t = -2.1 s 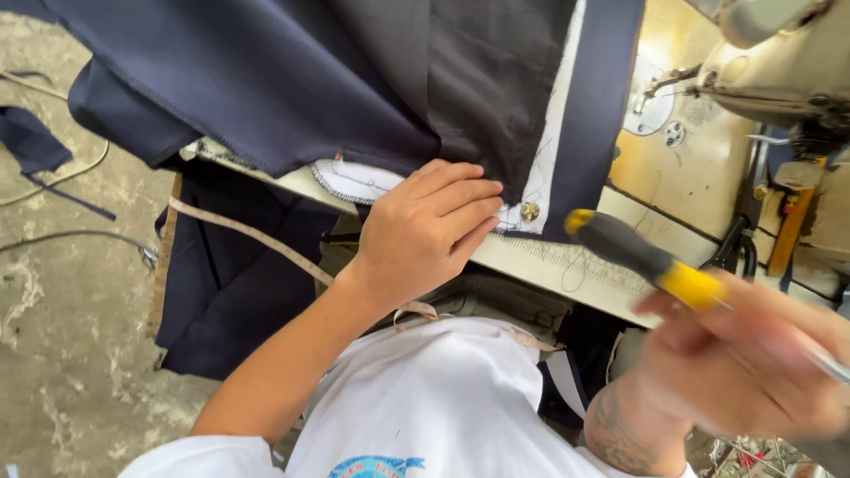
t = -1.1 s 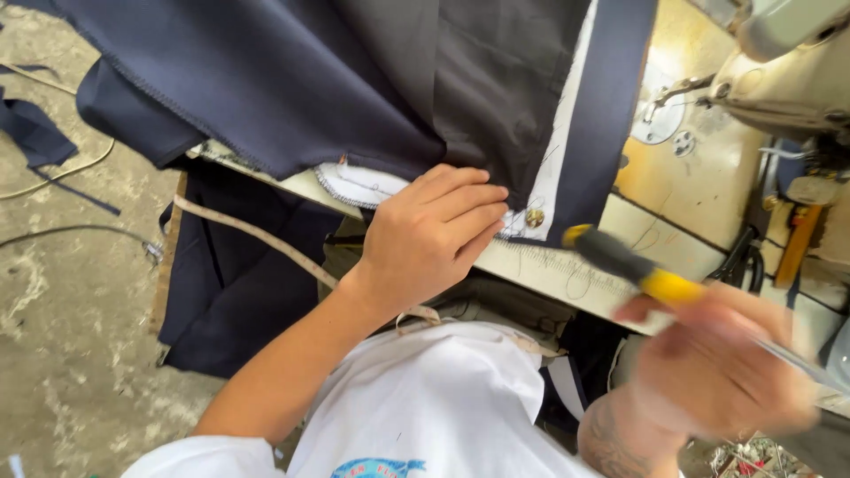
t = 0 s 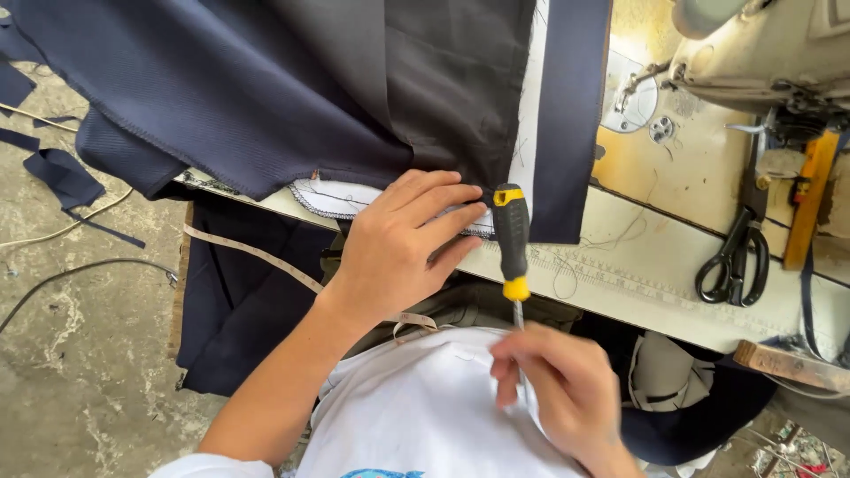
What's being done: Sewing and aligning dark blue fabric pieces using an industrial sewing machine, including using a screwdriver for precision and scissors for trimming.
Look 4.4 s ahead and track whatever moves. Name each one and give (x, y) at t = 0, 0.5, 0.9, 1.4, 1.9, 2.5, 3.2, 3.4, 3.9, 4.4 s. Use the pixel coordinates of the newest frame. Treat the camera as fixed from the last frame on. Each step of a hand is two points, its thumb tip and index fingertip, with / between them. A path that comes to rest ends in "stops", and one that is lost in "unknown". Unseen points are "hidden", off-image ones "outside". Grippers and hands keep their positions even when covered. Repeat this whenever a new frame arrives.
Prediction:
yellow and black screwdriver: (515, 285) (723, 294) (795, 241) (794, 249) (738, 387) (549, 331) (572, 315) (572, 312) (569, 316) (565, 309)
dark blue trousers with zipper: (339, 96) (344, 106) (350, 93) (350, 96) (350, 115) (379, 117) (388, 123) (396, 123) (457, 112) (427, 81)
left hand: (484, 229)/(482, 212) (526, 219)/(513, 209) (525, 192)/(509, 209) (522, 188)/(506, 208) (531, 207)/(525, 215) (543, 194)/(526, 215) (545, 201)/(531, 212) (547, 196)/(532, 210) (569, 205)/(547, 201) (545, 196)/(544, 198)
right hand: (525, 346)/(495, 359) (708, 340)/(674, 328) (787, 300)/(766, 269) (765, 319)/(775, 282) (802, 452)/(751, 410) (543, 284)/(520, 260) (555, 284)/(541, 322) (563, 285)/(556, 332) (550, 276)/(565, 307) (545, 259)/(556, 294)

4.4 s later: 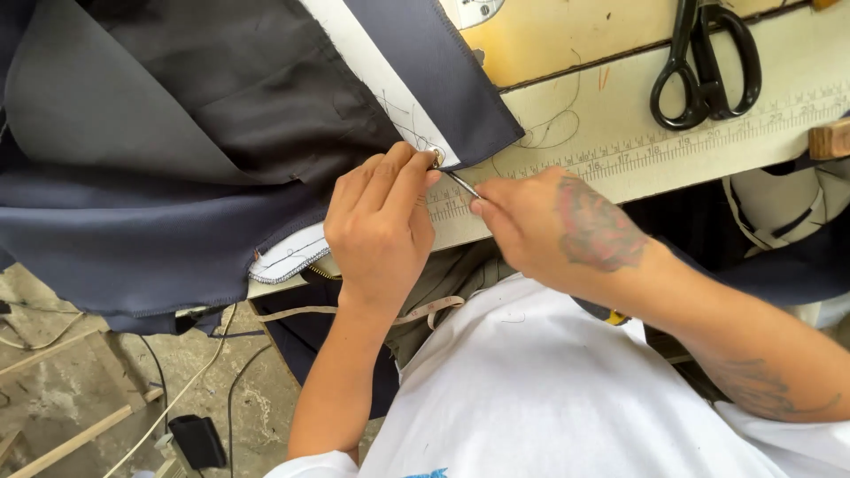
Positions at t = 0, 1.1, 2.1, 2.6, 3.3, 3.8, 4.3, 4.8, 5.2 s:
yellow and black screwdriver: (529, 242) (531, 258) (524, 250) (502, 237) (657, 172) (590, 127) (573, 111) (783, 5) outside
dark blue trousers with zipper: (232, 153) (255, 144) (256, 141) (242, 138) (217, 183) (214, 193) (206, 195) (207, 196) (243, 192)
left hand: (423, 160)/(430, 158) (414, 148)/(424, 146) (437, 157)/(438, 131) (434, 157)/(424, 126) (416, 161)/(406, 148) (424, 201)/(421, 199) (410, 201)/(412, 221) (407, 209)/(403, 192) (425, 233)/(413, 208)
right hand: (481, 206)/(513, 232) (528, 258)/(482, 192) (519, 232)/(478, 183) (499, 219)/(461, 173) (695, 150)/(685, 149) (609, 192)/(566, 191) (576, 146)/(505, 166) (699, 59)/(685, 69) (693, 81)/(631, 4)

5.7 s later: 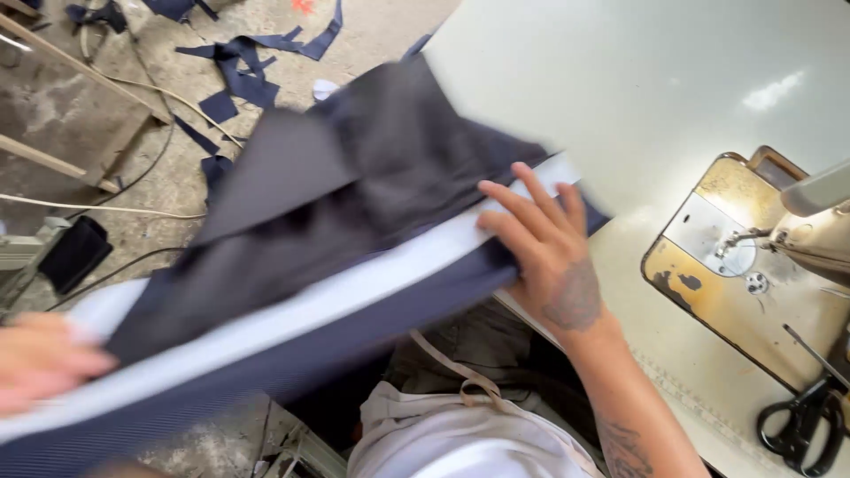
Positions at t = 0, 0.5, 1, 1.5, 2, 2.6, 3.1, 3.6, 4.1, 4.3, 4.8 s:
dark blue trousers with zipper: (325, 252) (385, 234) (511, 277) (522, 291) (536, 305) (507, 275) (529, 266) (534, 259) (527, 252) (524, 250) (525, 262)
left hand: (107, 450)/(162, 387) (451, 18)/(460, 17) (656, 189)/(662, 182) (431, 107)/(413, 50) (648, 273)/(640, 292) (637, 297)/(668, 300) (641, 292)/(668, 298) (651, 288)/(668, 290) (644, 281)/(660, 286) (642, 280)/(658, 287) (575, 218)/(547, 182)
right hand: (520, 258)/(483, 234) (494, 335)/(505, 309) (678, 357)/(679, 340) (570, 325)/(603, 281) (600, 341)/(637, 315) (543, 406)/(528, 369) (626, 343)/(632, 343) (631, 343)/(647, 316) (630, 339)/(639, 315) (633, 333)/(635, 311) (631, 339)/(633, 318)

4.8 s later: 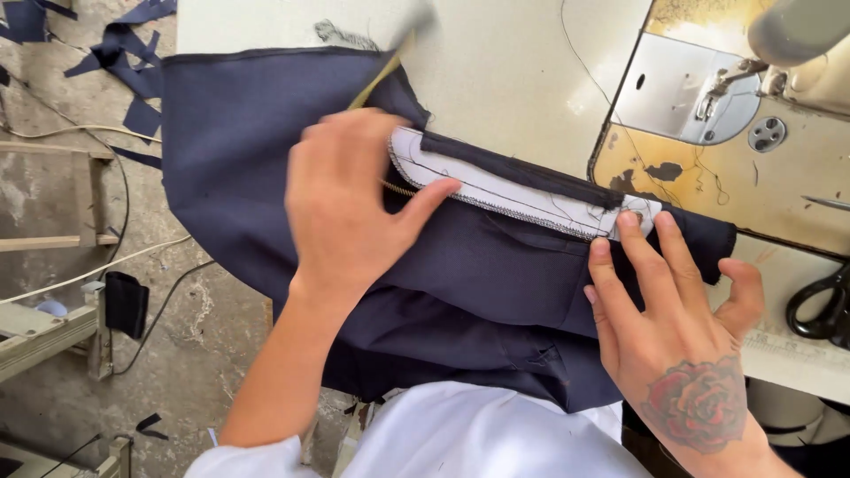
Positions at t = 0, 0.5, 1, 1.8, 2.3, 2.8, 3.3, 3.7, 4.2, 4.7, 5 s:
dark blue trousers with zipper: (432, 246) (433, 253) (432, 240) (444, 233) (452, 238) (458, 214) (455, 211) (456, 208) (428, 207) (430, 176) (429, 182)
left hand: (464, 173)/(408, 139) (434, 152)/(431, 109) (438, 138)/(408, 76) (562, 240)/(591, 239) (583, 297)/(619, 244) (617, 238)/(642, 183) (646, 221)/(659, 193) (623, 236)/(670, 189) (623, 233)/(665, 189) (645, 191)/(686, 146) (655, 205)/(694, 146)
right hand: (604, 276)/(599, 252) (606, 275)/(598, 251) (606, 275)/(598, 252) (604, 284)/(615, 247) (604, 285)/(617, 250) (627, 237)/(642, 195) (627, 234)/(639, 200) (659, 224)/(691, 200) (684, 160)/(675, 148) (720, 125)/(729, 116) (716, 134)/(735, 126)

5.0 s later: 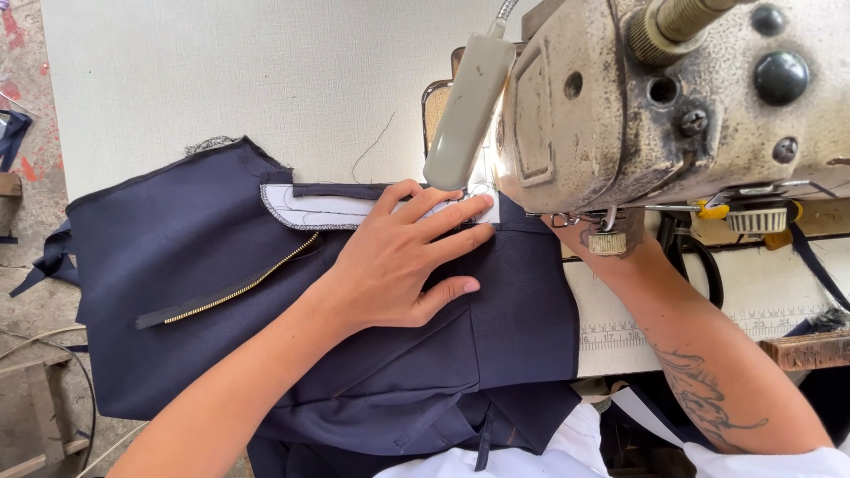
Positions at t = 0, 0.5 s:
right hand: (556, 182)/(569, 171) (549, 210)/(570, 202)

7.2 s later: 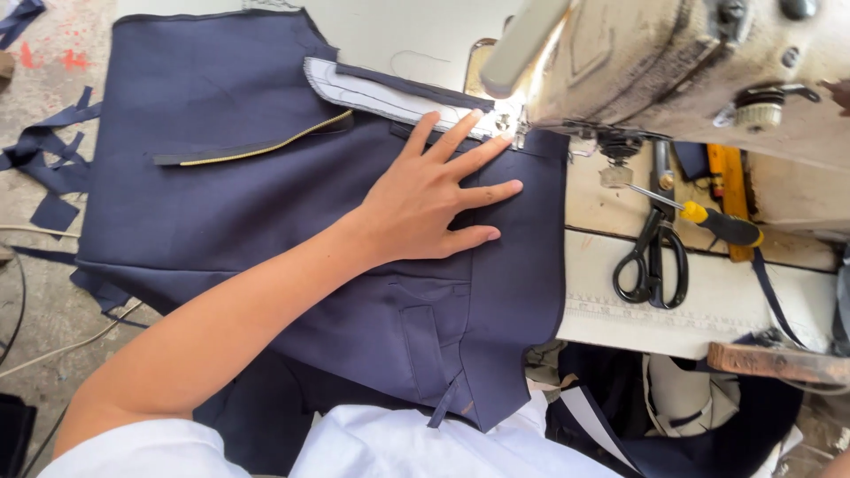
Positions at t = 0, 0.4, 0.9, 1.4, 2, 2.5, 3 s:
dark blue trousers with zipper: (339, 212) (313, 236) (305, 282) (293, 274) (303, 286) stops
black tailor's scissors: (659, 219) (659, 219) (659, 219) (632, 292) (507, 331) (493, 308) (491, 310)
left hand: (498, 230)/(519, 186) (453, 265)/(476, 213) (437, 298)/(428, 226) (436, 275)/(401, 193) (448, 283)/(392, 206) stops

